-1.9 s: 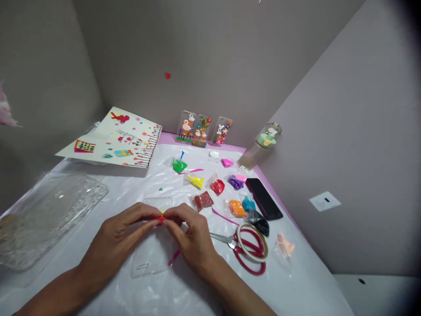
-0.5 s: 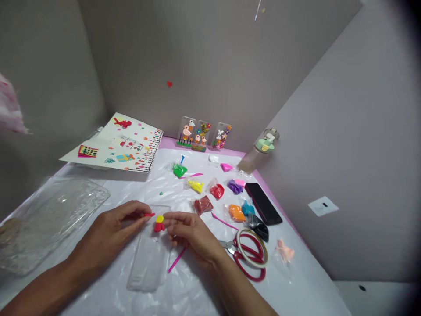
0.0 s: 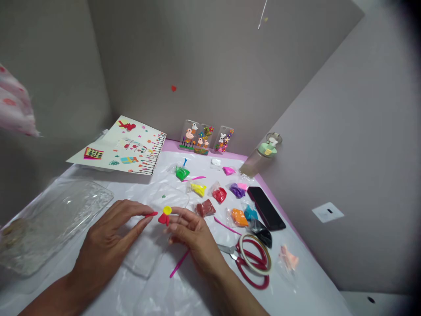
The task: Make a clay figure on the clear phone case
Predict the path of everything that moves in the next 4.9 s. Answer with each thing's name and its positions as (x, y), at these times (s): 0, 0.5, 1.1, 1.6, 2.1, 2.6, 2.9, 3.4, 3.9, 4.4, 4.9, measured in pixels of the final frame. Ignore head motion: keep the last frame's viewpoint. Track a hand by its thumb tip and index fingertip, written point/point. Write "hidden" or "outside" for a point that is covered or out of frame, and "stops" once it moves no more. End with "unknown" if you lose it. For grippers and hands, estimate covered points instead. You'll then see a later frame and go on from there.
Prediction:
small red clay strip: (152, 214) (155, 216) (159, 217) (161, 218) (161, 217) (159, 221) (156, 220) (157, 221) (155, 218) (159, 221) (159, 220)
left hand: (152, 220)/(154, 217) (153, 220)/(155, 217) (155, 223)/(159, 218) (156, 225)/(163, 218) (154, 226)/(161, 218) (152, 209)/(152, 204) (158, 211)/(156, 217) (158, 212)/(156, 218) (155, 209)/(155, 214) (159, 215)/(158, 220) (157, 213)/(159, 219)
right hand: (167, 224)/(167, 210) (163, 230)/(163, 215) (166, 230)/(163, 215) (168, 228)/(165, 214) (170, 227)/(166, 213) (171, 227)/(168, 215) (173, 224)/(177, 204) (167, 229)/(176, 205) (179, 221)/(180, 215) (177, 223)/(171, 216) (178, 222)/(173, 221)

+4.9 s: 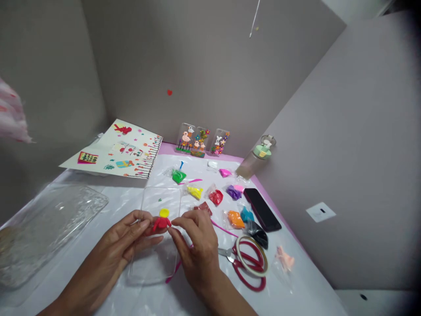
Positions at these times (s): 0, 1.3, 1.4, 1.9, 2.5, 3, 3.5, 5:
left hand: (152, 217)/(154, 224) (152, 235)/(155, 226) (152, 235)/(155, 227) (151, 232)/(153, 230) (152, 233)/(151, 232) (151, 232)/(153, 231) (149, 232)/(149, 233) (153, 218)/(154, 221)

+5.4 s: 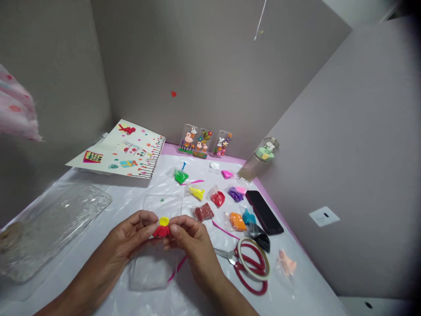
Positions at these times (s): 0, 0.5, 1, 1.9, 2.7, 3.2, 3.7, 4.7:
clear phone case with red and yellow clay figure: (157, 240) (155, 241) (150, 257) stops
small red clay strip: (156, 232) (155, 232) (152, 241) (151, 246) stops
bag of black clay: (260, 239) (260, 239) (260, 239) (260, 239) (259, 234) (207, 260) (190, 275) (181, 253)
left hand: (162, 225)/(157, 223) (159, 220)/(160, 225) (150, 218)/(151, 208) (143, 216)/(143, 222) (145, 216)/(147, 210) (186, 267)/(195, 271) (169, 282)/(186, 271) (172, 255)/(163, 264)
right hand: (168, 225)/(166, 228) (170, 223)/(165, 229) (173, 217)/(171, 221) (169, 231)/(165, 235) (261, 240)/(251, 221) (213, 272)/(202, 248) (203, 277)/(187, 255) (191, 248)/(180, 237)

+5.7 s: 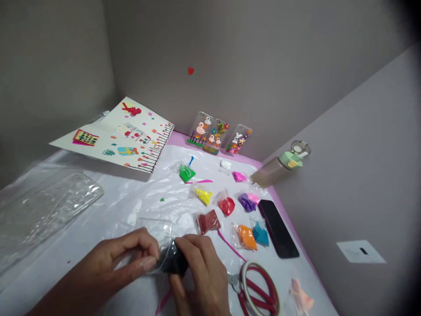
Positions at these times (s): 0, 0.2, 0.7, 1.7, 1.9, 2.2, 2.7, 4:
bag of black clay: (172, 258) (186, 247) (192, 241) (199, 230) stops
left hand: (154, 251)/(148, 260) (145, 226)/(144, 241) (148, 226)/(142, 217) (156, 245)/(156, 228) (152, 244)/(153, 235) (151, 264)/(162, 261) (146, 260)/(158, 264) (149, 237)/(155, 235)
right hand: (183, 260)/(175, 240) (196, 257)/(189, 235) (201, 248)/(195, 227) (150, 265)/(150, 263) (160, 255)/(154, 262) (163, 259)/(158, 265) (157, 267)/(154, 272) (160, 265)/(169, 262)

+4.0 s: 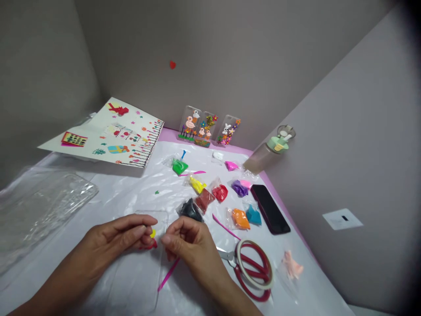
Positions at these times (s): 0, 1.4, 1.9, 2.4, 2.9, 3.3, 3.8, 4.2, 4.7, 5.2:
left hand: (145, 224)/(152, 224) (138, 216)/(134, 236) (146, 228)/(140, 232) (149, 229)/(144, 236) (147, 226)/(153, 223) (145, 225)/(156, 218) (139, 236)/(157, 222) (138, 237)/(160, 224) (144, 240)/(158, 230) (143, 237)/(152, 236)
right hand: (153, 242)/(165, 243) (169, 225)/(171, 231) (167, 228)/(171, 231) (171, 216)/(168, 217) (152, 222)/(152, 224) (148, 229)/(154, 225) (144, 235)/(150, 232) (143, 236)/(145, 235) (151, 241)/(152, 238) (147, 239)/(149, 239)

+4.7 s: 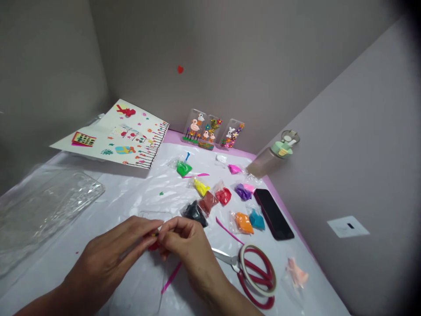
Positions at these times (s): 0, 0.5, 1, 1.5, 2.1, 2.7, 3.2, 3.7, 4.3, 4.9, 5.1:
left hand: (150, 241)/(164, 231) (149, 238)/(158, 237) (150, 239)/(156, 239) (150, 221)/(150, 217) (150, 221)/(150, 218) (144, 212)/(142, 225) (145, 219)/(142, 215) (145, 217)/(143, 226) (149, 222)/(142, 227) (147, 219)/(150, 215) (146, 220)/(151, 215)
right hand: (158, 242)/(158, 239) (154, 240)/(155, 240) (157, 242)/(158, 241) (161, 228)/(157, 225) (168, 220)/(159, 225) (171, 215)/(167, 227) (162, 227)/(163, 220) (167, 219)/(168, 222) (168, 219)/(166, 223) (162, 225)/(165, 220) (162, 225)/(166, 222)

